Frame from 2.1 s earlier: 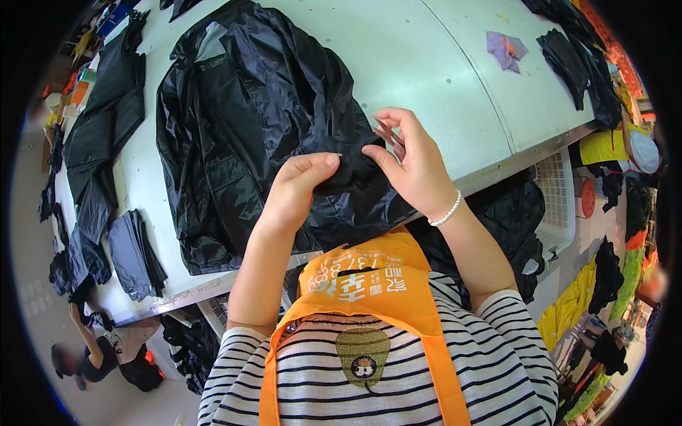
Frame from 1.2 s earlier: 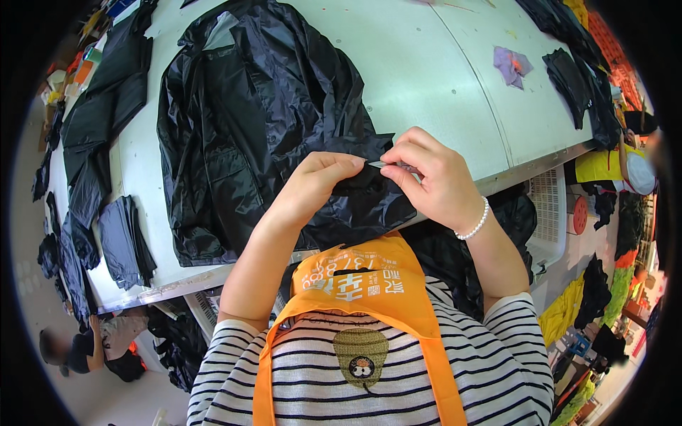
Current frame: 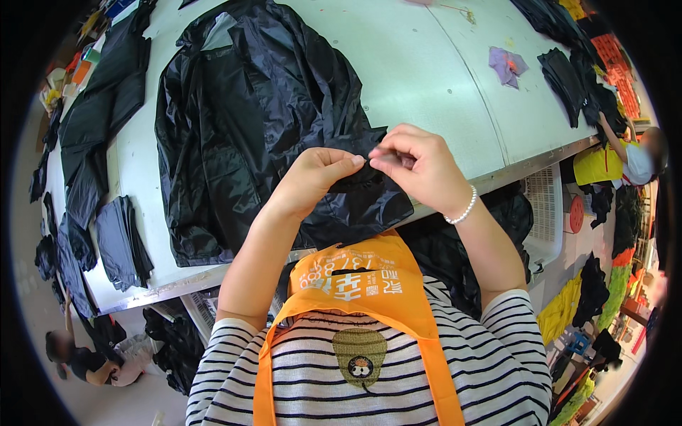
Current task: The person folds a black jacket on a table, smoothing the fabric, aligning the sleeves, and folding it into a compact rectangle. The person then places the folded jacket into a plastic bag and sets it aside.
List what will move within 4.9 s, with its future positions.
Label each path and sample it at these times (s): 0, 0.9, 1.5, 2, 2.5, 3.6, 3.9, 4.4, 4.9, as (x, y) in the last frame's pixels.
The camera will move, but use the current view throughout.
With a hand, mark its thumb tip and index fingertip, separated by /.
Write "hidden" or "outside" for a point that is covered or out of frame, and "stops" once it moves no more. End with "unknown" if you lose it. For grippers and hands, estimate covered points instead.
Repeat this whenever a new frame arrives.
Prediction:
small thread snips: (392, 157) (390, 144) (366, 151) (395, 141) (393, 189) (373, 176) (369, 174) (368, 168) (364, 165)
left hand: (359, 160)/(363, 166) (359, 161)/(363, 162) (338, 136)/(345, 139) (335, 139)/(341, 142) (274, 307)/(262, 299) (347, 162)/(347, 160) (349, 168)/(349, 164) (354, 171)/(356, 167) (349, 162)/(349, 159)
right hand: (380, 168)/(381, 154) (370, 152)/(380, 149) (364, 161)/(376, 151) (374, 151)/(387, 125) (386, 186)/(377, 175) (369, 163)/(367, 158) (364, 177)/(370, 175) (360, 176)/(367, 173) (364, 170)/(371, 165)

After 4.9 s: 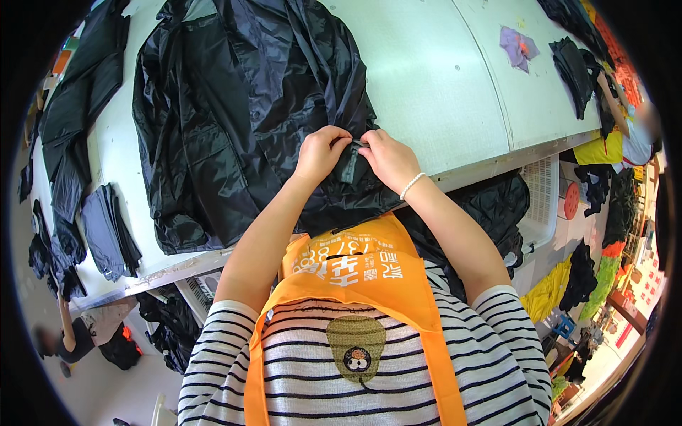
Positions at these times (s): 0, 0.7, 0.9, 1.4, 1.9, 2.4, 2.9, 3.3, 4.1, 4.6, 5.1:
black jacket: (258, 126) (259, 124) (256, 129) (247, 122) (242, 125) (256, 114) (264, 121) (257, 130) (270, 116) (286, 98) (264, 99)
small thread snips: (361, 144) (386, 134) (381, 152) (394, 143) (411, 129) (458, 100) (459, 144) (458, 183) (405, 176) (414, 167) (464, 78)
left hand: (345, 140)/(345, 136) (299, 199)/(295, 199) (264, 277)/(251, 276) (357, 162)/(363, 105) (362, 129)/(347, 114) (344, 120)/(344, 112) (334, 152)/(315, 150) (360, 175)/(354, 175) (380, 176)/(372, 178) (393, 165)/(392, 161) (364, 208)/(358, 181)
right hand: (361, 149)/(369, 144) (371, 151)/(379, 129) (375, 170)/(374, 148) (400, 106)/(409, 107) (365, 147)/(376, 135) (424, 115)/(436, 118) (434, 150)/(449, 152) (441, 208)/(450, 183) (415, 189)/(419, 179) (430, 173)/(431, 164) (466, 85)/(469, 77)

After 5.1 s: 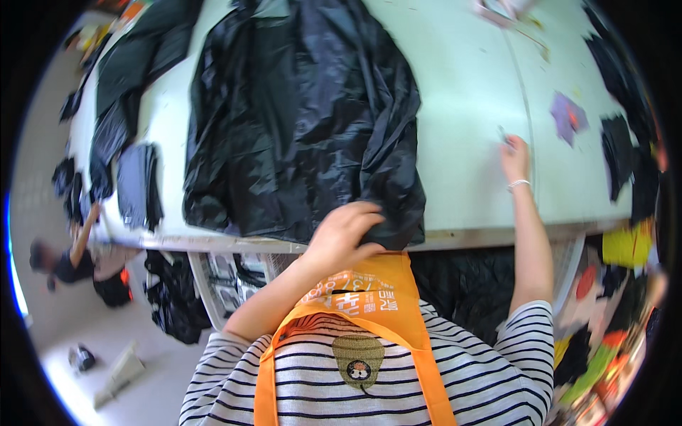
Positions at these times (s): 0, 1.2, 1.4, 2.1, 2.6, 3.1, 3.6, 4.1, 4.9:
black jacket: (307, 122) (232, 183) (226, 196) (293, 169) (297, 170) (292, 184) (295, 184) (297, 178) (295, 170)
small thread snips: (505, 138) hidden hidden (547, 156) stops
left hand: (369, 243)/(370, 218) (132, 226)/(131, 225) (155, 235)/(156, 221) (306, 227)/(309, 227) (305, 226)/(308, 224) (291, 243)/(295, 245) (299, 249)/(295, 248) (305, 260)/(296, 262) (308, 268)/(310, 266)
right hand: (504, 146)/(510, 139) (525, 143)/(527, 140) (453, 166)/(460, 154) (326, 238)/(333, 237) (313, 250)/(315, 254) (304, 249)/(305, 253) (302, 250)/(304, 253) (301, 254)/(304, 251) (326, 184)/(326, 168)

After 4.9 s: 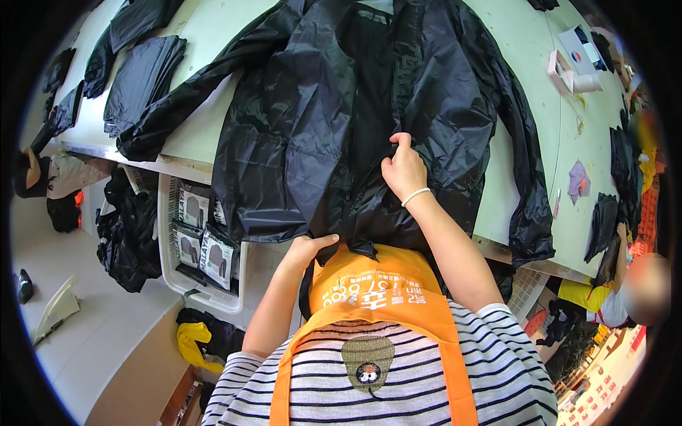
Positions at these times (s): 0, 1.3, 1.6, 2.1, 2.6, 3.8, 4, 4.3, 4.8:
black jacket: (362, 128) (364, 144) (349, 147) (357, 127) (357, 118) (346, 100) (356, 104) (359, 99) (362, 85)
left hand: (334, 239)/(331, 237) (326, 274)/(317, 257) (319, 277)/(307, 268) (339, 100)/(328, 103) (350, 53)/(345, 50) outside outside (284, 146)/(267, 110) (280, 67)/(273, 40)
right hand: (393, 156)/(400, 140) (373, 84)/(376, 84) (379, 19)/(383, 19) (371, 53)/(379, 51) (365, 52)/(367, 50) (423, 21)/(426, 28) (427, 22)/(436, 23) (412, 153)/(447, 140) (458, 99)/(483, 94)

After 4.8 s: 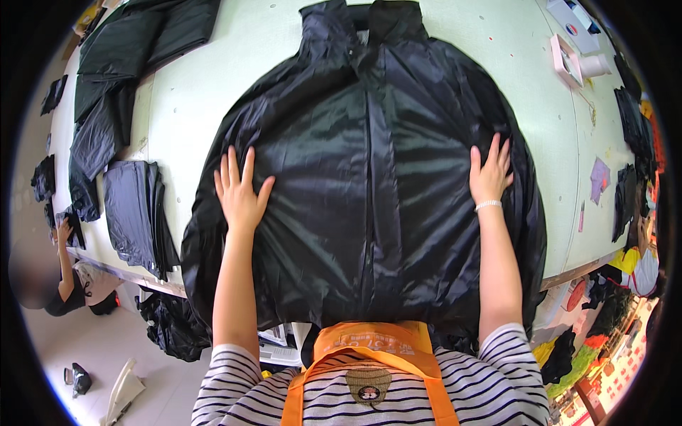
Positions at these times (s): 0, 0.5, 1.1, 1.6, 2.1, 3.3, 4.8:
black jacket: (368, 181) (373, 173) (374, 173) (380, 182) (397, 180) (389, 212) (421, 225)
left hand: (271, 177)/(250, 149) (356, 135)/(332, 144) (357, 130)/(347, 144) (307, 269)/(283, 245) (361, 204)/(335, 205) (350, 288)/(344, 304) (374, 317)/(380, 314)
right hand: (472, 149)/(498, 133) (374, 148)/(376, 144) (358, 149)/(364, 148) (432, 230)/(458, 203) (419, 193)/(432, 182) (374, 215)/(385, 201) (391, 336)/(384, 325)

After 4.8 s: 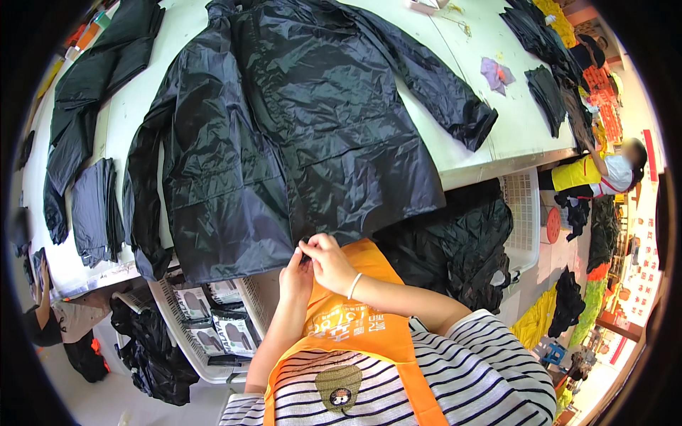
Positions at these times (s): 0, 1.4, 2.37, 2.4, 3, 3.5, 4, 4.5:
black jacket: (298, 133) (279, 279) (507, 309) (507, 310) (482, 307) (437, 235) (277, 151) (264, 128)
right hand: (315, 259)/(301, 244) (309, 153)/(309, 122) (586, 237)/(589, 227) (584, 237)/(588, 227) (574, 233)/(578, 221) unknown

